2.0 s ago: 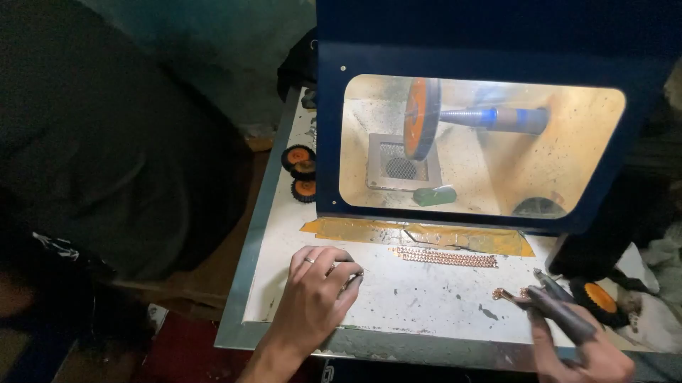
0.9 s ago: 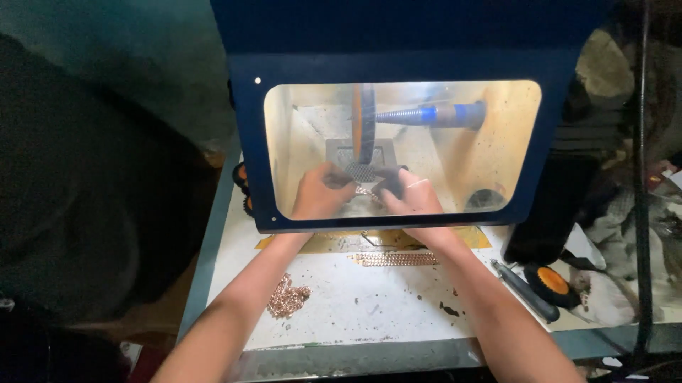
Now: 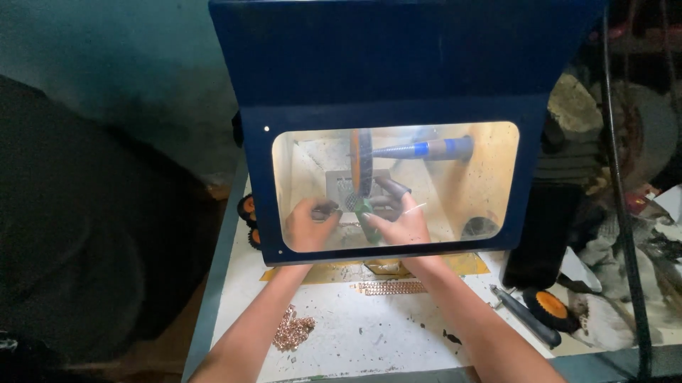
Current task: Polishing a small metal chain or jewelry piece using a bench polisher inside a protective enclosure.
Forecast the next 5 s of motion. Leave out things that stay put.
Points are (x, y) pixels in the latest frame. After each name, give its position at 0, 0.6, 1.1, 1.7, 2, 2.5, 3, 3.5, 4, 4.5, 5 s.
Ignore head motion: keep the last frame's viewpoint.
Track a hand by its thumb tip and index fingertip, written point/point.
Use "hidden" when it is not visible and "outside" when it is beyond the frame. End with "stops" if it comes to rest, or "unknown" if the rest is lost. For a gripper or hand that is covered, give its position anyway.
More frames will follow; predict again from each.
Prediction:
small rose-gold link chain: (334, 211) (333, 208) (337, 210) (355, 215) (354, 221) (356, 216) (360, 216) (363, 216) (367, 216) (365, 219) (356, 220)
green polishing compound bar: (367, 221) (358, 218) (379, 197) hidden hidden hidden hidden hidden hidden hidden hidden
left hand: (337, 217)/(331, 201) (336, 213)/(333, 197) (336, 214)/(332, 201) (353, 213)/(350, 203) (349, 210)/(349, 201) (355, 213)/(343, 199) (355, 221)/(354, 210) (357, 220)/(353, 213) (360, 226)/(357, 217) (358, 223)/(352, 219) (354, 223)/(357, 203)
right hand: (364, 215)/(381, 179) (355, 208)/(383, 175) (371, 203)/(400, 164) (347, 220)/(358, 200) (369, 211)/(368, 189) (356, 215)/(362, 190) (371, 207)/(368, 187) (375, 205)/(371, 187) (377, 206)/(368, 187) (377, 211)/(368, 192) (367, 218)/(375, 188)

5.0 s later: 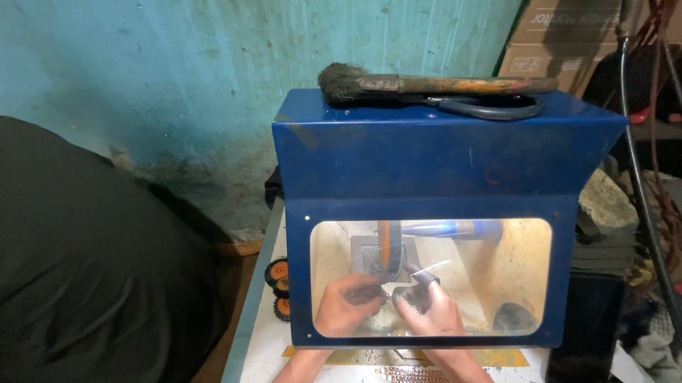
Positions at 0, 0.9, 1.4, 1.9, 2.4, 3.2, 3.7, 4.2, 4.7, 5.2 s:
small rose-gold link chain: (387, 298) (386, 299) (390, 300) (372, 298) (372, 292) (373, 295) (373, 294) (379, 295) (371, 295) (378, 292)
left hand: (385, 301)/(388, 280) (386, 300)/(388, 294) (388, 301)/(385, 295) (368, 289)/(373, 288) (378, 289)/(376, 282) (377, 290)/(375, 283) (376, 291)/(374, 282) (380, 290)/(378, 284) (373, 288)/(366, 277) (376, 292)/(371, 277)
right hand: (398, 297)/(405, 264) (394, 298)/(403, 262) (399, 295)/(404, 261) (411, 321)/(412, 295) (551, 338)/outside (537, 327)/(607, 357) (543, 329)/(609, 362) outside (423, 318)/(425, 313) (372, 292)/(377, 278)

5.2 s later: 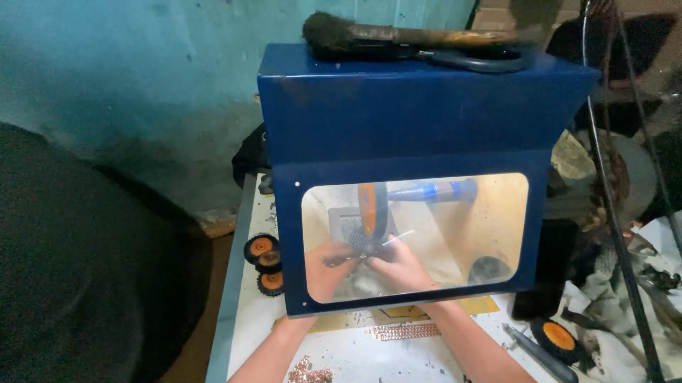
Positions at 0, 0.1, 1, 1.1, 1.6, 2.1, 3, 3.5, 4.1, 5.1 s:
small rose-gold link chain: (362, 257) (362, 255) (366, 254) (365, 256) (367, 252) (363, 252) (368, 243) (367, 243) stops
left hand: (361, 258)/(354, 244) (358, 254)/(353, 241) (366, 250)/(368, 248) (366, 243)/(370, 245) (367, 248)/(369, 242) (359, 245)/(359, 230) stops
right hand: (357, 258)/(360, 245) (355, 260)/(364, 247) (368, 252)/(384, 227) (371, 253)/(384, 226) (369, 250)/(358, 255) (363, 252)/(357, 256) (371, 246)/(366, 252) (370, 242)/(365, 263) (367, 245)/(364, 253) (369, 244)/(363, 252)

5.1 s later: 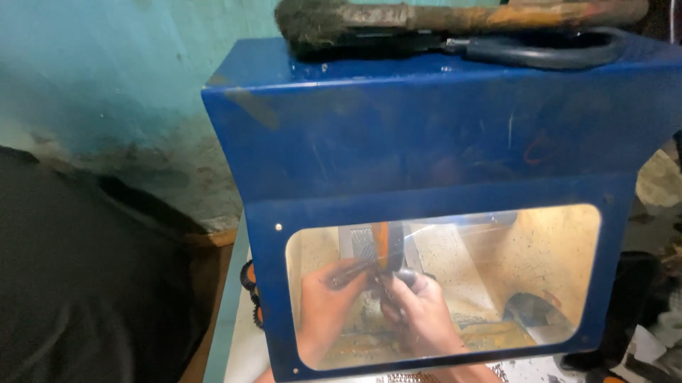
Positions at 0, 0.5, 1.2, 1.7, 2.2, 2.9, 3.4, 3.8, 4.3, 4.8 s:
small rose-gold link chain: (377, 278) (382, 281) (391, 292) (395, 302) (386, 283) (379, 284) (383, 283) (390, 295) (383, 296) (385, 282)
left hand: (374, 272)/(372, 259) (378, 277)/(372, 262) (385, 304)/(380, 282) (391, 313)/(386, 293) (382, 280)/(376, 262) (379, 276)/(372, 259) (381, 284)/(371, 263) (380, 309)/(386, 278) (375, 293)/(381, 286) (375, 269)/(379, 265)
right hand: (383, 275)/(376, 283) (386, 278)/(377, 280) (393, 302)/(381, 292) (396, 316)/(388, 303) (389, 287)/(383, 291) (385, 279)/(376, 284) (384, 283)/(379, 294) (394, 305)/(380, 301) (390, 298)/(386, 312) (392, 279)/(396, 294)

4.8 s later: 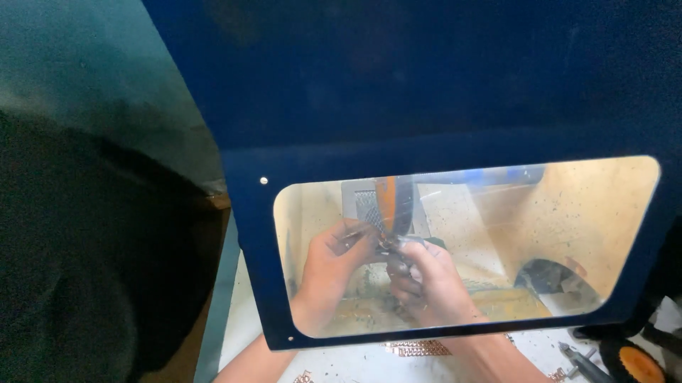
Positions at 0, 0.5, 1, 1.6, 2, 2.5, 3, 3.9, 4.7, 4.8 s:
small rose-gold link chain: (388, 246) (384, 244) (385, 243) (384, 243) (392, 252) (394, 260) (389, 245) (396, 266) (387, 259) (387, 257)
left hand: (376, 231)/(382, 227) (377, 222)/(383, 223) (378, 222)/(383, 220) (379, 220)/(385, 219) (380, 247)/(384, 235) (383, 255)/(386, 248) (382, 221)/(396, 219) (381, 279)/(387, 236) (374, 256)/(371, 235) (373, 255)/(374, 234)
right hand: (396, 243)/(399, 258) (396, 238)/(407, 251) (398, 238)/(412, 250) (399, 238)/(413, 253) (398, 255)/(384, 256) (402, 262)/(400, 284) (400, 236)/(416, 250) (400, 276)/(392, 278) (397, 265)/(387, 260) (396, 260)/(388, 267)

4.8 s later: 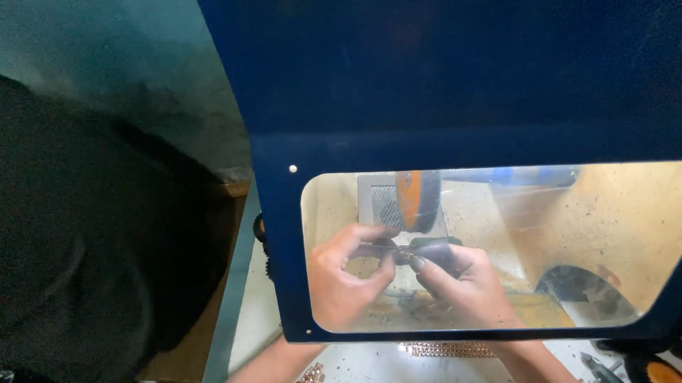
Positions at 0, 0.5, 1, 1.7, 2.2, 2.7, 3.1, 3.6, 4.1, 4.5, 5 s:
small rose-gold link chain: (406, 255) (406, 242) (408, 241) (407, 238) (408, 239) (405, 238) (411, 251) (408, 256) (408, 240) (406, 238) (409, 244)
left hand: (393, 253)/(394, 232) (405, 224)/(400, 211) (399, 222)/(395, 213) (399, 224)/(393, 206) (401, 223)/(396, 217) (396, 225)/(392, 215) (396, 250)/(395, 239) (397, 242)/(396, 233) (400, 227)/(401, 216) (401, 228)/(399, 218) (398, 240)/(391, 219)
right hand: (414, 259)/(405, 266) (421, 238)/(410, 246) (419, 239)/(431, 252) (417, 235)/(432, 254) (421, 241)/(439, 260) (416, 239)/(432, 258) (418, 259)/(399, 258) (414, 270)/(394, 266) (409, 236)/(415, 252) (410, 236)/(425, 259) (410, 247)/(409, 258)

